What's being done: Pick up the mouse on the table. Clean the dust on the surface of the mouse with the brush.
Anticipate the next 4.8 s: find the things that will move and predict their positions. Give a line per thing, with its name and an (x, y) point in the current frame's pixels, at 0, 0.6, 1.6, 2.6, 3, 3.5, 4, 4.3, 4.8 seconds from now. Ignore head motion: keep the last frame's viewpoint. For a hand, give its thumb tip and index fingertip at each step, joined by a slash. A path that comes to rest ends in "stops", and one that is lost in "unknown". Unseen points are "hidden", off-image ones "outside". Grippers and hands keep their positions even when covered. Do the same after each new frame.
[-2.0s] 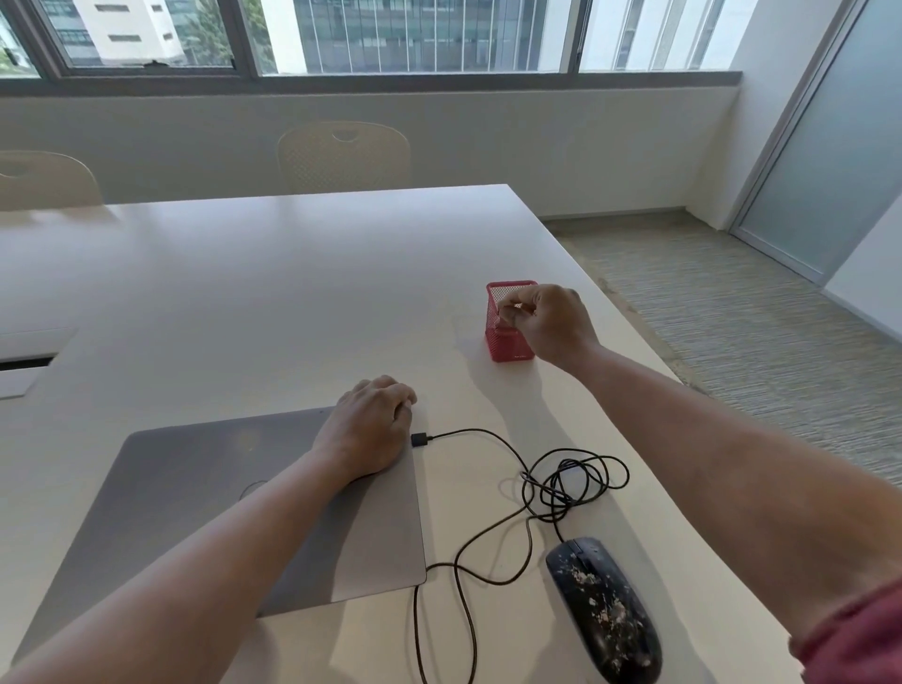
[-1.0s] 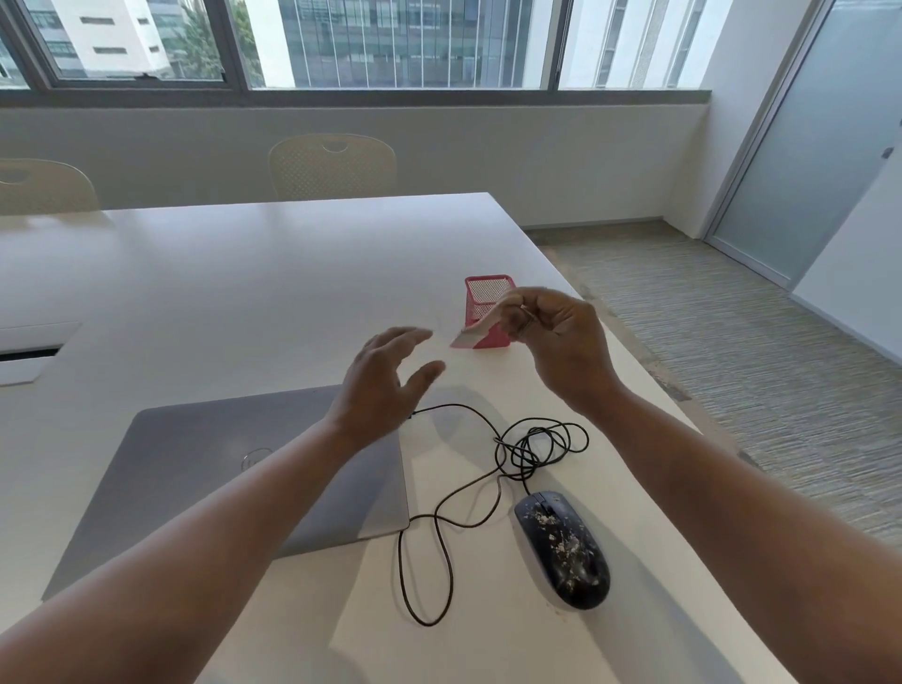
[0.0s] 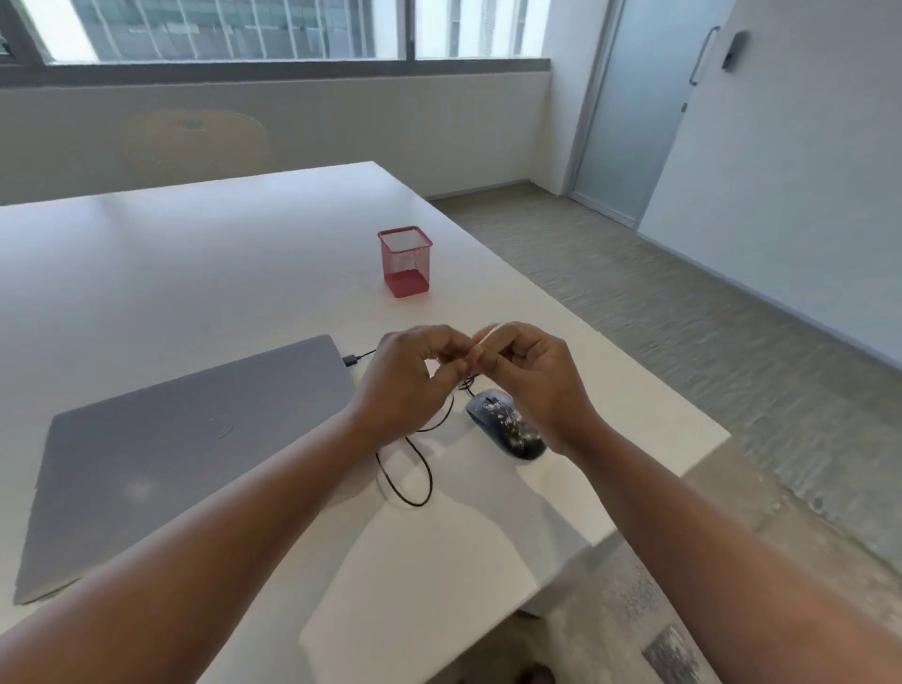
wooden brush with pink bristles: (486, 344) (621, 401) (622, 417) (764, 517) (794, 580) (818, 620) (824, 636) (812, 629) (809, 619)
black wired computer mouse: (506, 424) (506, 424) (512, 426) (629, 554) (695, 648) (714, 676) outside stops
left hand: (473, 364)/(478, 355) (555, 469)/(480, 379) (551, 456)/(467, 377) (664, 653)/(600, 448) outside/(668, 525) outside/(696, 559) outside/(696, 569) outside/(695, 567) outside/(694, 566)
right hand: (477, 355)/(481, 362) (638, 379)/(647, 387) (640, 398)/(645, 400) (801, 507)/(797, 516) (827, 579)/(826, 575) (834, 614)/(839, 603) (829, 622)/(848, 617) (817, 619)/(833, 614) (815, 611)/(833, 605)

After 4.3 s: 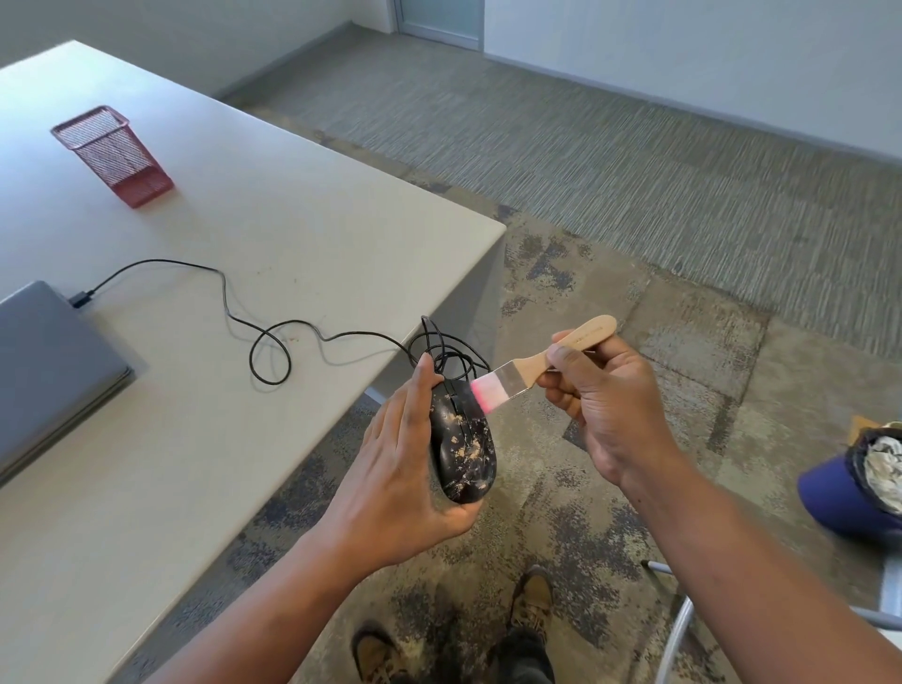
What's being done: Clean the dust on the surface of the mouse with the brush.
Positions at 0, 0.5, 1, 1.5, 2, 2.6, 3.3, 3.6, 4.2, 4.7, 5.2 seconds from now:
wooden brush with pink bristles: (544, 361) (540, 355) (542, 347) (538, 344) (547, 345) (549, 358) (562, 363) stops
black wired computer mouse: (462, 440) (460, 440) (460, 439) (460, 433) (460, 428) (459, 421) (456, 415) (455, 413) (448, 404) stops
left hand: (485, 505)/(419, 353) (488, 508)/(416, 353) (487, 507)/(417, 350) (482, 497)/(412, 346) (480, 494)/(405, 344) (482, 485)/(410, 337) (480, 478)/(408, 334) (477, 474)/(405, 334) (474, 462)/(391, 326) (473, 460)/(396, 326) (475, 463)/(395, 335)
right hand: (549, 351)/(551, 342) (546, 346)/(550, 335) (547, 338)/(551, 328) (546, 332)/(550, 323) (553, 332)/(559, 323) (555, 343)/(559, 334) (565, 350)/(569, 343) (564, 354)/(569, 346) (566, 359)/(570, 351) (564, 353)/(566, 344) (558, 359)/(571, 344)

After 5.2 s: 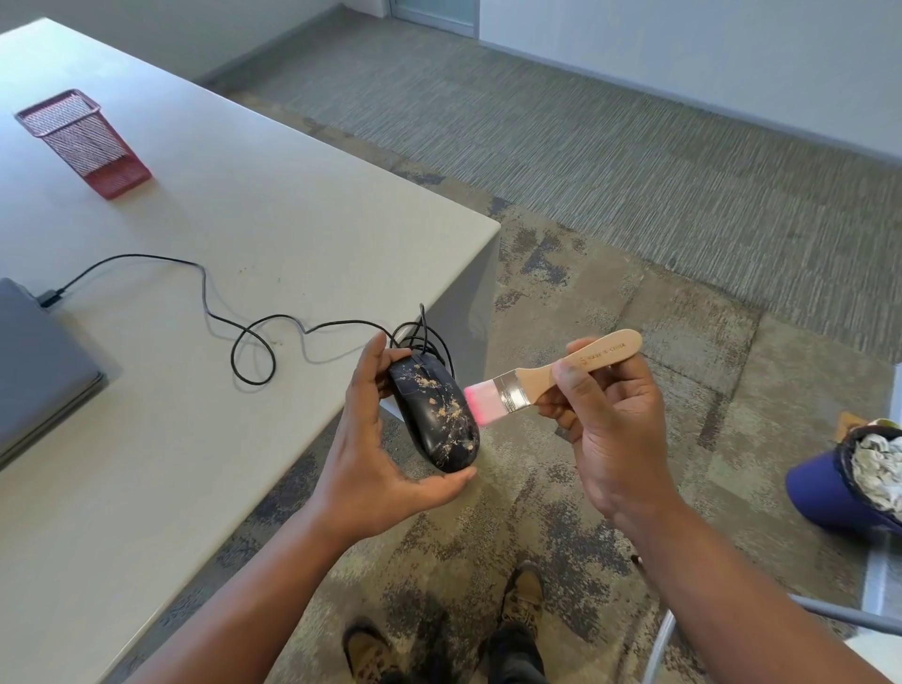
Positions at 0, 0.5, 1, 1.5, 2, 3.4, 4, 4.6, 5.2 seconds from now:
wooden brush with pink bristles: (551, 375) (559, 399) (537, 408) (555, 403) (550, 401) (525, 376) (522, 382) (524, 371) (527, 374)
right hand: (553, 367)/(568, 352) (560, 394)/(577, 379) (543, 408)/(554, 389) (555, 400)/(572, 386) (551, 394)/(567, 382) (537, 375)/(536, 363) (525, 377)/(508, 372) (532, 363)/(516, 360) (531, 361)/(517, 359)

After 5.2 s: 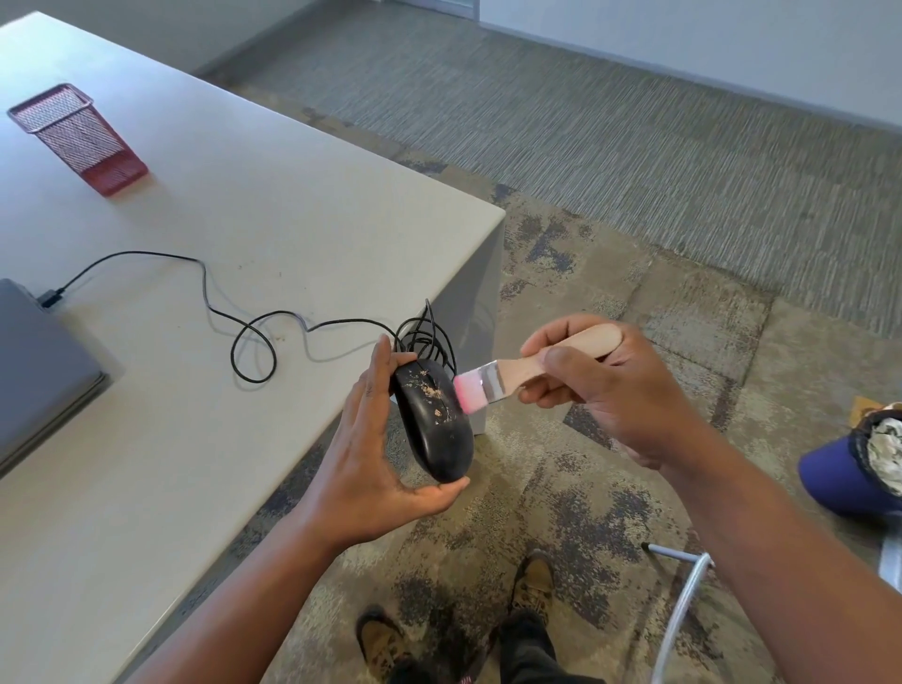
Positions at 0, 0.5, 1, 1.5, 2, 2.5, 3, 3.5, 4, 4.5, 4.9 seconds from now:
wooden brush with pink bristles: (536, 367) (525, 336) (511, 347) (491, 368) (493, 373) (502, 382) (509, 383) (527, 372) (537, 383) (548, 378) (491, 345)
left hand: (464, 484)/(386, 333) (463, 490)/(389, 335) (462, 489)/(385, 334) (467, 483)/(390, 331) (467, 484)/(393, 333) (473, 481)/(391, 329) (468, 472)/(381, 326) (467, 470)/(378, 324) (469, 461)/(375, 324) (469, 469)/(374, 325) (472, 476)/(383, 322)
right hand: (539, 353)/(526, 351) (531, 325)/(531, 322) (525, 343)/(518, 336) (494, 351)/(493, 368) (495, 354)/(496, 373) (507, 364)/(506, 381) (511, 370)/(505, 382) (535, 354)/(527, 356) (548, 359)/(536, 363) (562, 354)/(555, 356) (500, 354)/(483, 341)

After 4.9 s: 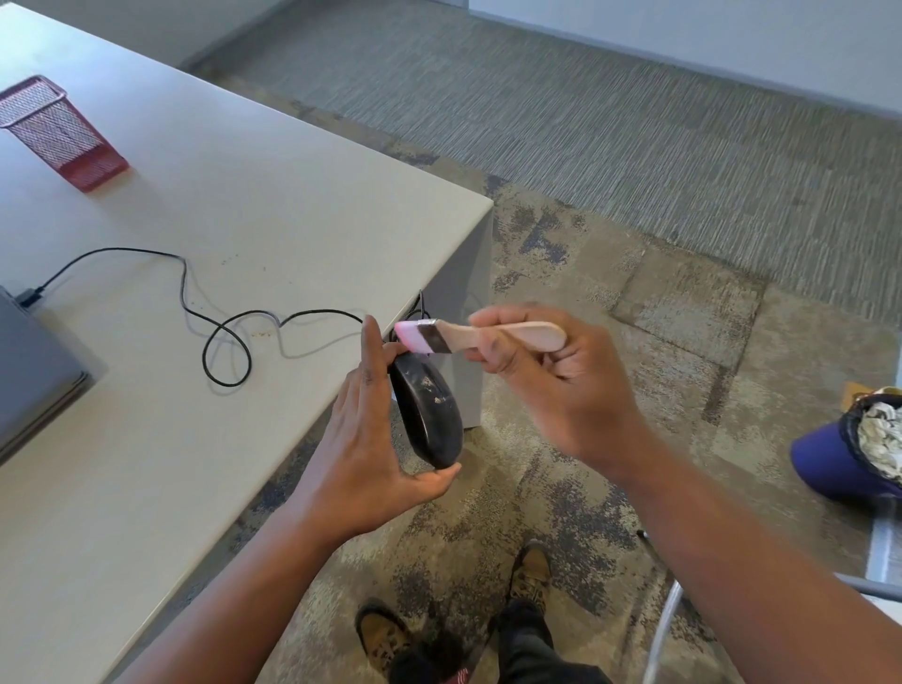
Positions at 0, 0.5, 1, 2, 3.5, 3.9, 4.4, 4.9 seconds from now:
wooden brush with pink bristles: (476, 336) (509, 362) (520, 370) (535, 350) (492, 329) (499, 328) (526, 323) (493, 328)
black wired computer mouse: (426, 409) (423, 407) (423, 404) (421, 403) (429, 420) (432, 425) (428, 421) (436, 425)
left hand: (462, 468)/(368, 314) (458, 468)/(363, 316) (458, 463)/(363, 313) (450, 460)/(348, 322) (454, 481)/(367, 336) (454, 487)/(375, 341) (453, 482)/(372, 339) (461, 495)/(386, 340)
right hand: (486, 345)/(469, 332) (508, 369)/(497, 353) (526, 393)/(513, 385) (541, 362)/(546, 344) (506, 313)/(499, 311) (509, 309)/(510, 317) (532, 305)/(535, 310) (508, 303)/(508, 310)

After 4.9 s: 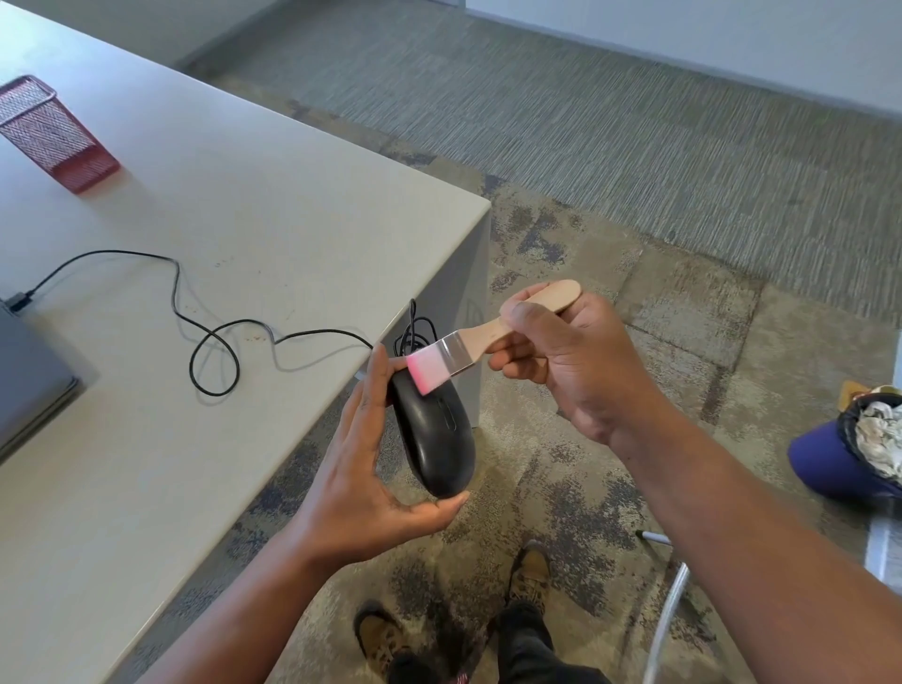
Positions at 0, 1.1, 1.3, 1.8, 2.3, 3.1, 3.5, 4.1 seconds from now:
wooden brush with pink bristles: (492, 331) (489, 329) (483, 310) (480, 318) (478, 318) (493, 319) (501, 331) (500, 331)
black wired computer mouse: (434, 430) (438, 434) (437, 433) (434, 427) (432, 423) stops
left hand: (459, 501)/(383, 344) (458, 500)/(385, 348) (461, 503)/(388, 347) (456, 495)/(384, 344) (453, 486)/(376, 342) (457, 476)/(381, 338) stops
right hand: (507, 306)/(507, 313) (496, 320)/(510, 274) (487, 306)/(506, 260) (482, 309)/(484, 259) (481, 314)/(477, 265) (498, 310)/(506, 269) (510, 318)/(513, 277) (509, 319)/(513, 280)

